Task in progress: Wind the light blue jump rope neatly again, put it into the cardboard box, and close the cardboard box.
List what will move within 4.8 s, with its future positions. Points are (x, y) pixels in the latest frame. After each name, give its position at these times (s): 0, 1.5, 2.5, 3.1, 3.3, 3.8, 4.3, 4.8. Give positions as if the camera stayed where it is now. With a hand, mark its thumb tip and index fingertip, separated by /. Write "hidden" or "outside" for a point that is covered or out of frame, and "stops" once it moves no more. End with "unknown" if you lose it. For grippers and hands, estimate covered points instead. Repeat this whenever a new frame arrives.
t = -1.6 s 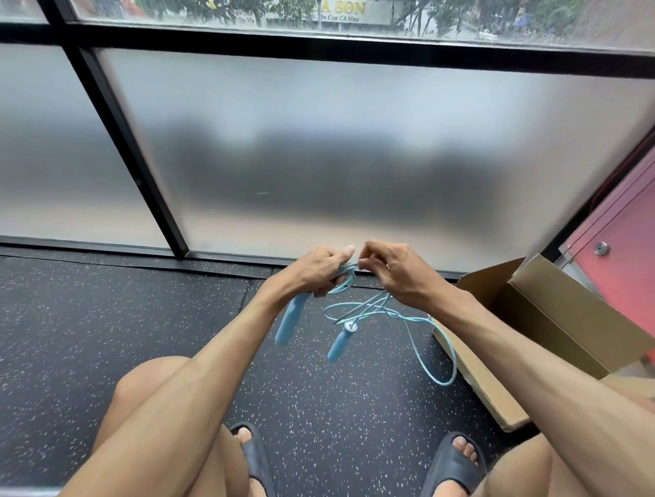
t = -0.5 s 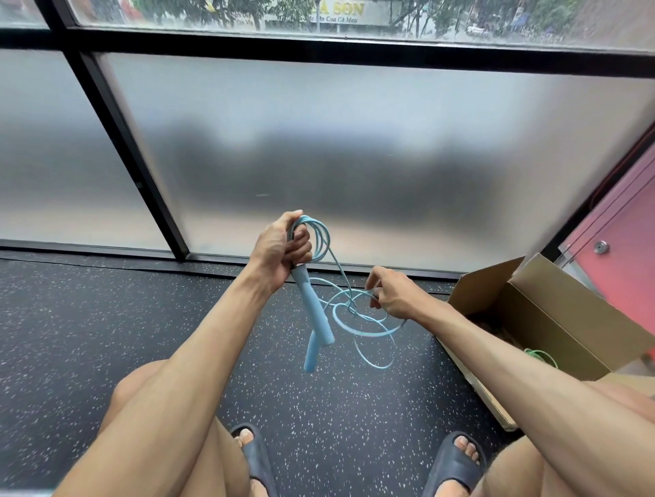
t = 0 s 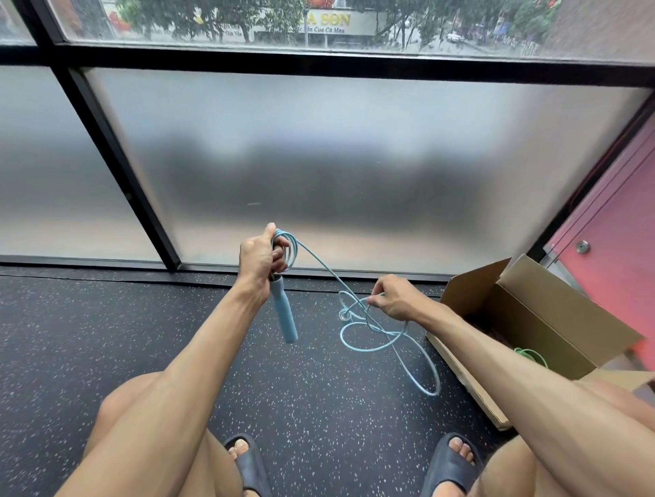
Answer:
light blue jump rope: (343, 297) (321, 330) (336, 307) (339, 309) (334, 299) (321, 312) (366, 323) (337, 315)
left hand: (273, 224)/(286, 244) (329, 253)/(309, 269) (279, 220)/(287, 234) (332, 257)/(323, 287) (329, 240)/(317, 271) (289, 211)/(311, 226) (333, 259)/(323, 283) (345, 268)/(329, 285)
right hand: (363, 298)/(374, 306) (339, 278)/(342, 270) (341, 309)/(347, 314) (352, 255)/(350, 268) (346, 254)/(349, 271) (335, 303)/(341, 307) (330, 280)/(333, 297) (343, 282)/(347, 273)

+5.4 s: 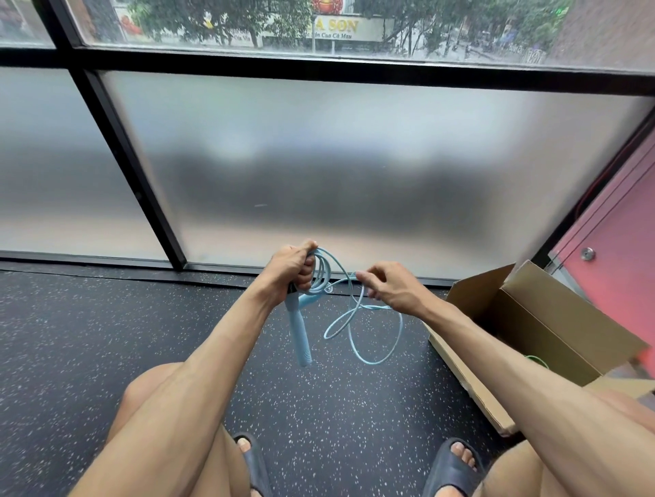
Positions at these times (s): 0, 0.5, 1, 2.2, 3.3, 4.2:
light blue jump rope: (330, 295) (337, 285) (347, 282) (349, 319) (349, 302) (342, 311)
left hand: (318, 246)/(305, 260) (293, 261)/(284, 279) (268, 298)/(265, 298) (358, 293)/(341, 311) (341, 278)/(331, 285) (344, 292)/(336, 300)
right hand: (356, 276)/(361, 286) (408, 246)/(396, 244) (465, 230)/(461, 216) (376, 285)/(380, 291) (417, 330)/(412, 327) (402, 269)/(392, 274)

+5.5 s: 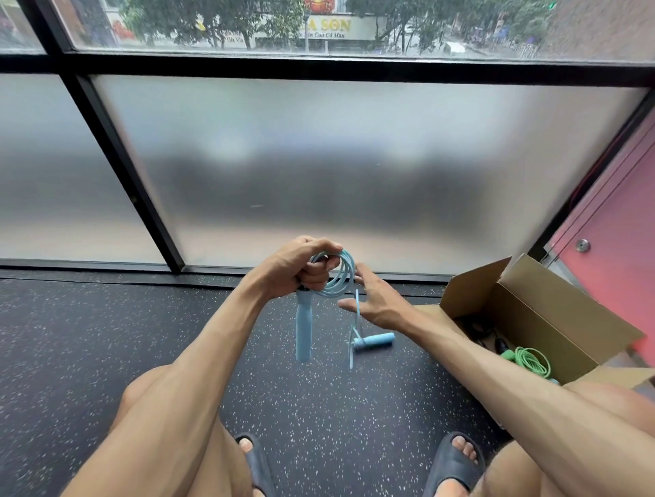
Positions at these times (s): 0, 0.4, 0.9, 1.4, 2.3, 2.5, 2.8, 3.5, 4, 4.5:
light blue jump rope: (336, 295) (320, 282) (308, 282) (286, 287) (299, 293) (306, 297) (324, 301) (321, 295) (321, 301) (334, 281)
left hand: (341, 249)/(331, 267) (304, 214)/(306, 242) (267, 199)/(277, 221) (220, 210)/(239, 225) (262, 216)/(274, 246) (332, 259)/(324, 280) (347, 296)/(336, 299) (330, 255)/(321, 272) (327, 262)/(314, 282) (313, 242)/(317, 265)
right hand: (338, 301)/(340, 271) (351, 276)/(346, 295) (346, 290)/(345, 328) (374, 352)/(368, 356) (358, 304)/(356, 318) (359, 297)/(353, 310) (361, 292)/(358, 289) (371, 310)/(360, 321) (361, 262)/(360, 276) (390, 248)/(386, 271)

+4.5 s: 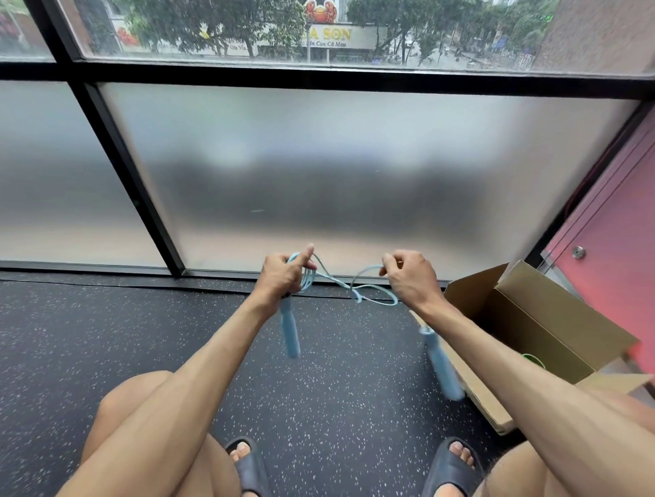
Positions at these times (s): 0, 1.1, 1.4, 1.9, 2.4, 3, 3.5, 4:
light blue jump rope: (333, 285) (307, 284) (301, 284) (298, 282) (298, 281) (270, 275) (254, 281) (271, 276)
left hand: (312, 246)/(316, 269) (255, 212)/(266, 230) (250, 213)/(261, 231) (254, 206)/(262, 226) (261, 204)/(265, 227) (197, 211)/(205, 222) (145, 262)/(157, 259) (157, 246)/(175, 252)
right hand: (387, 252)/(383, 275) (340, 298)/(344, 311) (342, 308)/(344, 315) (357, 344)/(344, 343) (318, 338)/(328, 297) (306, 312)/(316, 338) (368, 301)/(371, 315) (410, 294)/(406, 306)

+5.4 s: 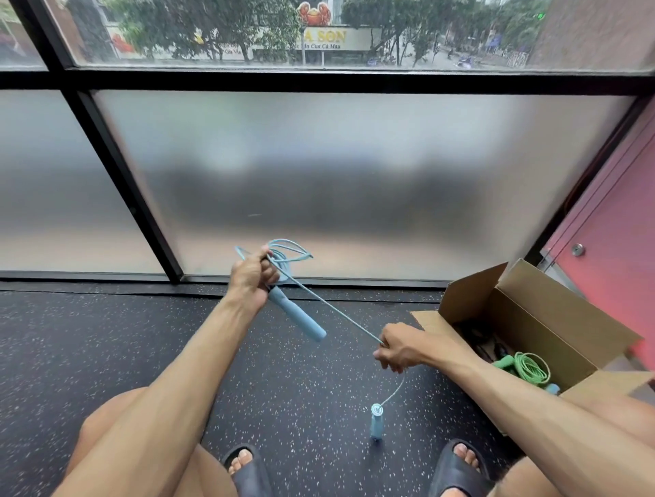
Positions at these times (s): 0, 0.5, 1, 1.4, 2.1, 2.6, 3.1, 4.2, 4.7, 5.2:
light blue jump rope: (302, 292) (293, 292) (282, 293) (322, 294) (322, 308) (328, 305) (329, 309) (325, 327) (319, 299) (316, 307)

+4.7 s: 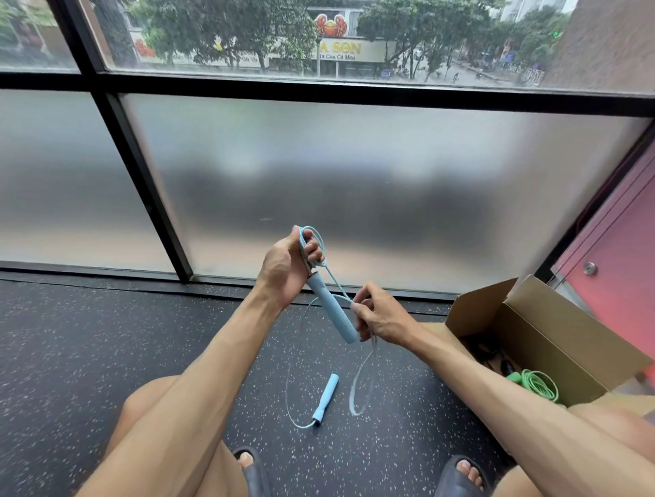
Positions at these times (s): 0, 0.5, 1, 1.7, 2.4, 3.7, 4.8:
light blue jump rope: (330, 305) (326, 313) (334, 323) (359, 359) (328, 307) (321, 300) (336, 303)
left hand: (301, 227)/(314, 238) (316, 231)/(325, 244) (320, 233)/(333, 242) (352, 284)/(338, 295) (321, 262)/(312, 294) (275, 228)/(285, 245) (314, 235)/(317, 244)
right hand: (352, 300)/(356, 303) (367, 312)/(363, 311) (362, 320)/(349, 324) (366, 311)/(348, 317) (405, 290)/(397, 307) (400, 333)/(393, 326) (349, 319)/(355, 316)

